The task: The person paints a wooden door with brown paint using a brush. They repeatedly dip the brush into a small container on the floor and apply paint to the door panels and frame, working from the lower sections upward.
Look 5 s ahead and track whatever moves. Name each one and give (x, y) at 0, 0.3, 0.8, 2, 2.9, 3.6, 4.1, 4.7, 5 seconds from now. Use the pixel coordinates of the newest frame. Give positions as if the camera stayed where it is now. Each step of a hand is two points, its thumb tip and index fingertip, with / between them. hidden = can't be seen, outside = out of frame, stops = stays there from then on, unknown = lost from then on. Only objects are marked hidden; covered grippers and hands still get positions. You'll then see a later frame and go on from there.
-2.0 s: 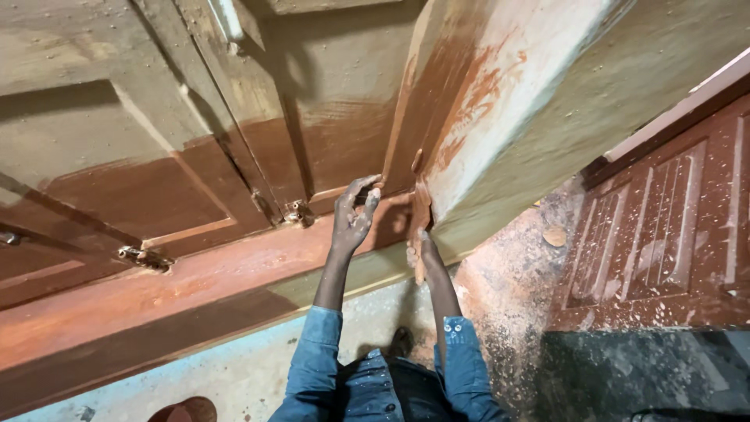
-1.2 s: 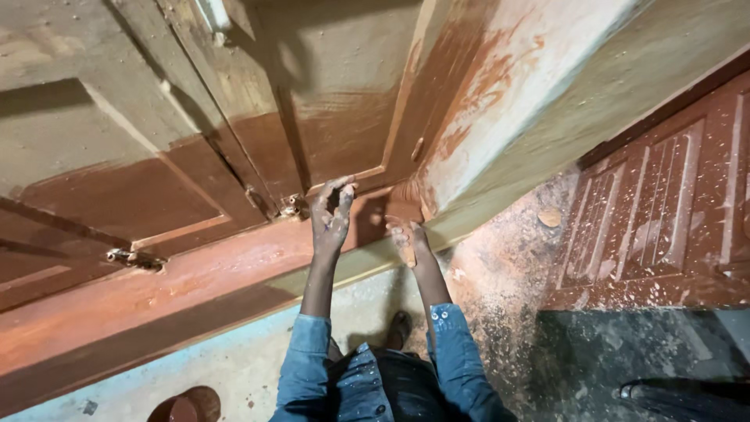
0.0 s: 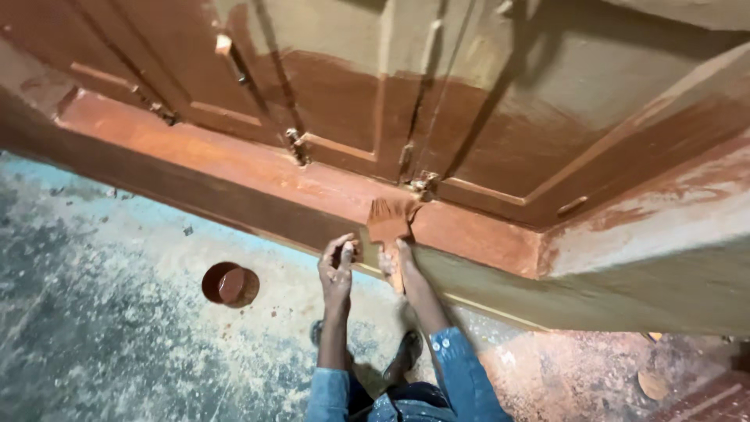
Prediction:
wide wooden-handled paintbrush: (390, 232) (373, 252) (290, 282) (155, 330) (213, 280) (239, 290) (231, 291) (201, 288) (127, 319)
small round brown paint container: (225, 284) (225, 284) (225, 284) (225, 284) (218, 275) (241, 281) (229, 280) (167, 304) (167, 304)
left hand: (350, 244)/(353, 235) (273, 260)/(278, 252) (186, 301)/(187, 284) (42, 316)/(47, 302) (180, 299)/(172, 268) (208, 286)/(211, 269) (207, 297)/(205, 270) (144, 288)/(130, 234) (47, 322)/(25, 241)
right hand: (401, 236)/(387, 250) (380, 258)/(362, 275) (294, 284)/(282, 303) (146, 341)/(144, 347) (215, 287)/(222, 286) (248, 297)/(243, 293) (237, 293)/(248, 298) (200, 307)/(220, 293) (114, 361)/(154, 330)

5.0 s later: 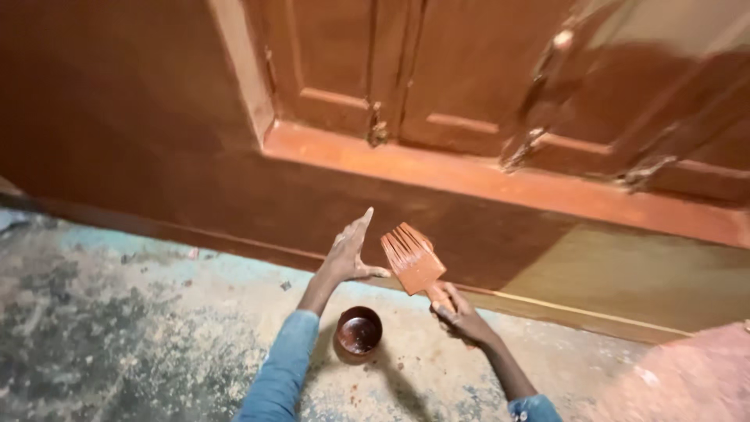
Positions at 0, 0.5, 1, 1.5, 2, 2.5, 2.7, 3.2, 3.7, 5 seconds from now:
wide wooden-handled paintbrush: (422, 274) (543, 235) (591, 216) (580, 96) (619, 60) (710, 94) (641, 91) (564, 76) outside outside
left hand: (387, 274)/(365, 207) (471, 157)/(436, 82) (530, 132)/(509, 72) (528, 71)/(517, 35) (554, 47)/outside (552, 31)/outside (555, 24)/outside (543, 29)/outside (633, 19)/outside (724, 20)/outside
right hand: (436, 304)/(439, 284) (537, 291)/(537, 269) (565, 247)/(571, 248) (568, 132)/(583, 126) (611, 88)/(612, 98) (668, 117)/(685, 123) (615, 123)/(626, 123) (573, 110)/(575, 108) (710, 76)/(745, 65) outside

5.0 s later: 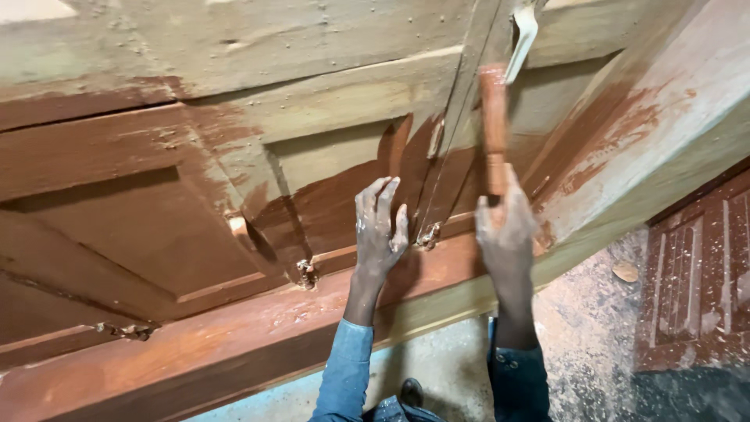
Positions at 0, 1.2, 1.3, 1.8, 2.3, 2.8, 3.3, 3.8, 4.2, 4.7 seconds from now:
wide wooden-handled paintbrush: (496, 158) (545, 149) (532, 145) (449, 250) (506, 194) (377, 200) (315, 253) (412, 220) (297, 261) (298, 262)
left hand: (402, 207)/(394, 178) (464, 204)/(442, 167) (466, 197)/(445, 160) (432, 198)/(417, 173) (373, 225)/(361, 206) (275, 237)/(271, 218) (259, 237)/(252, 221) (252, 241)/(239, 223) (224, 245)/(208, 229) (223, 248)/(208, 232)
right hand: (482, 205)/(508, 173) (530, 196)/(563, 156) (519, 195)/(547, 161) (468, 277)/(466, 270) (484, 232)/(491, 221) (365, 237)/(385, 215) (327, 287)/(331, 262) (390, 260)/(399, 246) (320, 298)/(316, 266) (316, 301)/(317, 261)

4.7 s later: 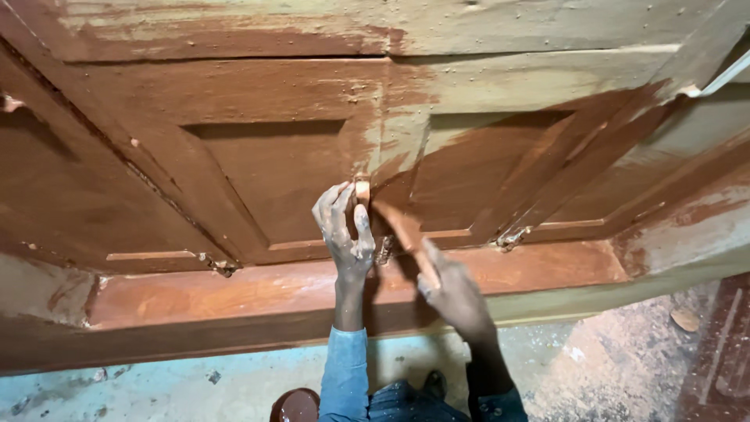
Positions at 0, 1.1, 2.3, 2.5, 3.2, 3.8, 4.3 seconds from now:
wide wooden-handled paintbrush: (410, 237) (391, 255) (385, 227) (388, 241) (396, 220) stops
left hand: (361, 207)/(350, 188) (319, 216)/(321, 188) (311, 216)/(313, 190) (300, 219)/(302, 191) (306, 221)/(307, 195) (309, 223)/(308, 197) (286, 236)/(284, 207)
right hand: (422, 279)/(428, 240) (414, 304)/(413, 258) (408, 271)/(409, 226) (419, 284)/(414, 238) (432, 265)/(421, 221) (432, 264)/(419, 218) (440, 259)/(429, 217)

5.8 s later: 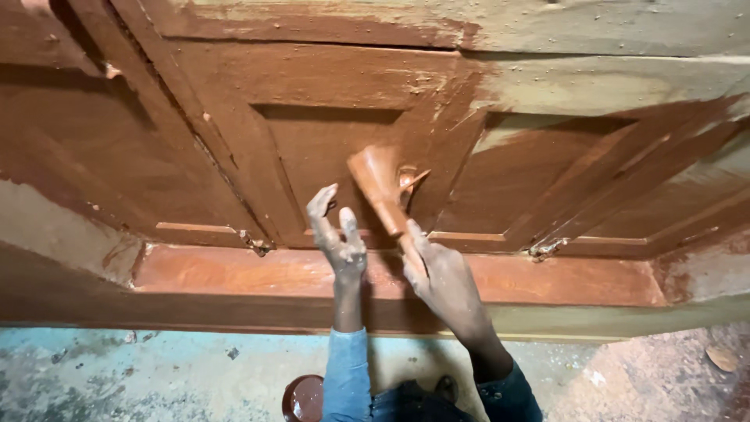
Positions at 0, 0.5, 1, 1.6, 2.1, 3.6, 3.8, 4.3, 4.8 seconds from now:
wide wooden-handled paintbrush: (390, 211) (571, 196) (491, 195) (544, 203) (493, 202) (443, 265) (441, 272) (551, 276) (457, 285)
left hand: (343, 209)/(331, 192) (394, 208)/(378, 184) (400, 207)/(373, 183) (402, 227)/(381, 201) (461, 220)/(429, 180) (445, 228)/(442, 208) (442, 228)/(440, 210) (459, 233)/(459, 215) (470, 232)/(469, 217)
right hand: (407, 255)/(413, 215) (531, 230)/(537, 231) (474, 240)/(483, 225) (522, 244)/(531, 239) (476, 237)/(493, 252) (438, 291)/(442, 293) (438, 301)/(443, 307) (552, 293)/(529, 305) (463, 299)/(458, 316)

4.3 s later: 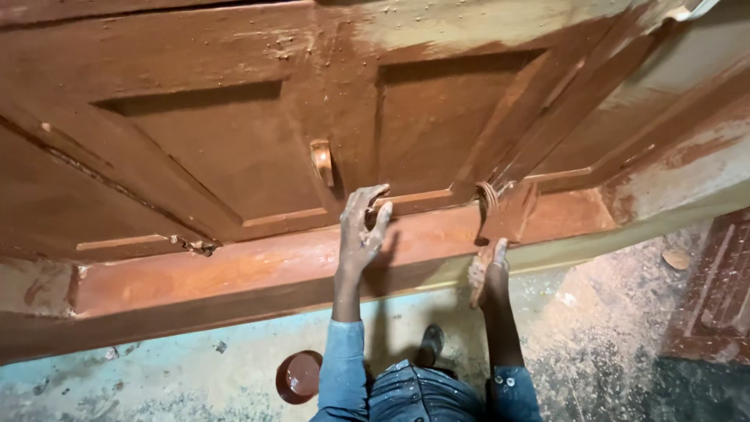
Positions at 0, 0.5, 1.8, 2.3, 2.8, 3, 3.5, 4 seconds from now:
wide wooden-handled paintbrush: (502, 225) (411, 250) (438, 243) (433, 242) (384, 265) (389, 263) (414, 243) (387, 237)
left hand: (387, 203)/(384, 183) (401, 199)/(398, 182) (418, 235)/(414, 218) (373, 249)/(369, 239) (337, 262)/(327, 249) (307, 293)/(286, 280) (333, 242)/(316, 204) (370, 213)/(361, 184)
right hand: (504, 241)/(484, 257) (418, 263)/(416, 281) (444, 246)/(430, 266) (432, 235)/(417, 252) (392, 271)/(386, 292) (395, 270)/(388, 291) (417, 264)/(400, 281) (396, 245)/(383, 267)

